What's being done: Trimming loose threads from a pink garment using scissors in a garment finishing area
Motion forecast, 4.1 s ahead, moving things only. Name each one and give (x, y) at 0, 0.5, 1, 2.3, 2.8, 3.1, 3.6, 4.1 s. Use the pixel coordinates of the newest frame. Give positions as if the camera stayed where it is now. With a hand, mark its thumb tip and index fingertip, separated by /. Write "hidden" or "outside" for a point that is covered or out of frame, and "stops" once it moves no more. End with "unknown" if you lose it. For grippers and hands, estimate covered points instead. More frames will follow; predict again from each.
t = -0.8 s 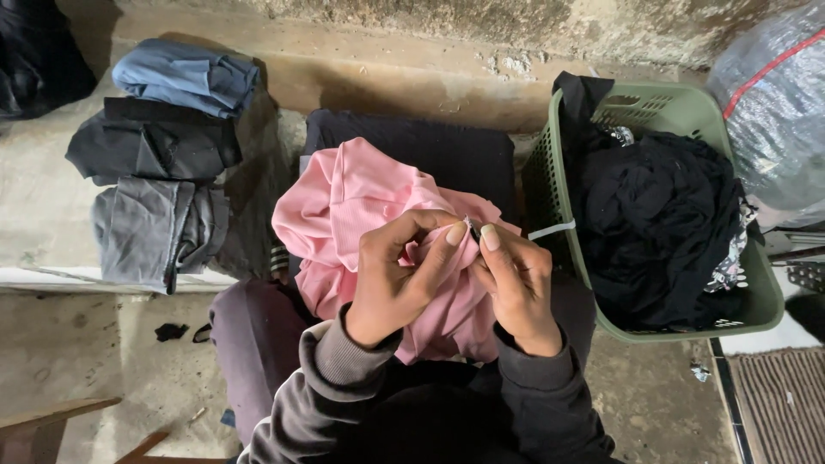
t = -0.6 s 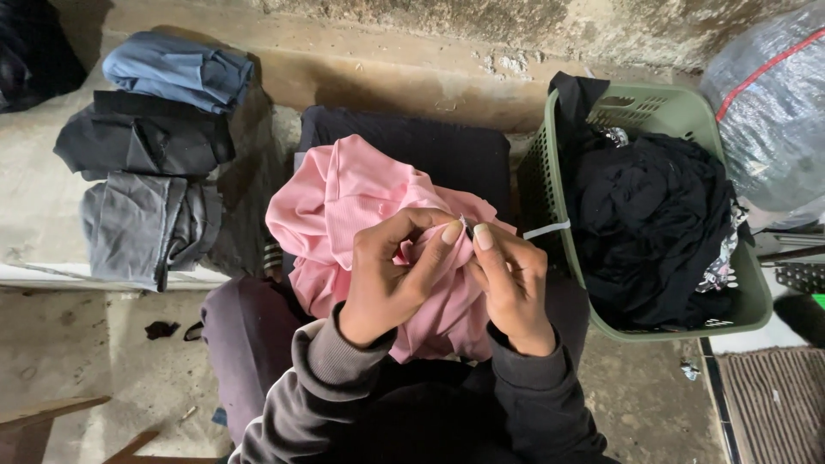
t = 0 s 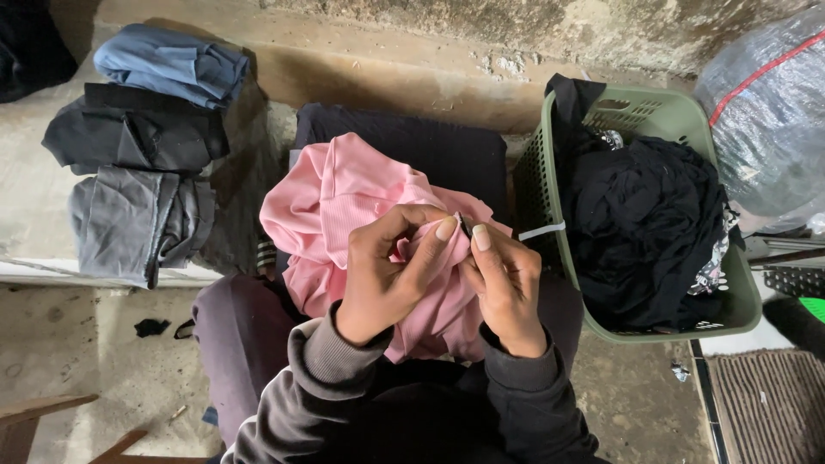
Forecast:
small thread snip scissors: (467, 229) (464, 234) (465, 236) (478, 282) (516, 249) (517, 237) (505, 287) (479, 255)
left hand: (454, 226)/(456, 223) (453, 232)/(456, 226) (455, 234)/(458, 228) (385, 229)/(396, 219) (411, 319)/(422, 298) (419, 309)/(417, 267) (403, 349)/(407, 321) (388, 292)/(395, 263)
right hand: (475, 230)/(477, 295) (471, 234)/(478, 297) (469, 233)/(469, 289) (420, 288)/(430, 263) (469, 233)/(468, 234) (469, 228)/(477, 227) (476, 319)/(474, 313) (459, 274)/(446, 266)

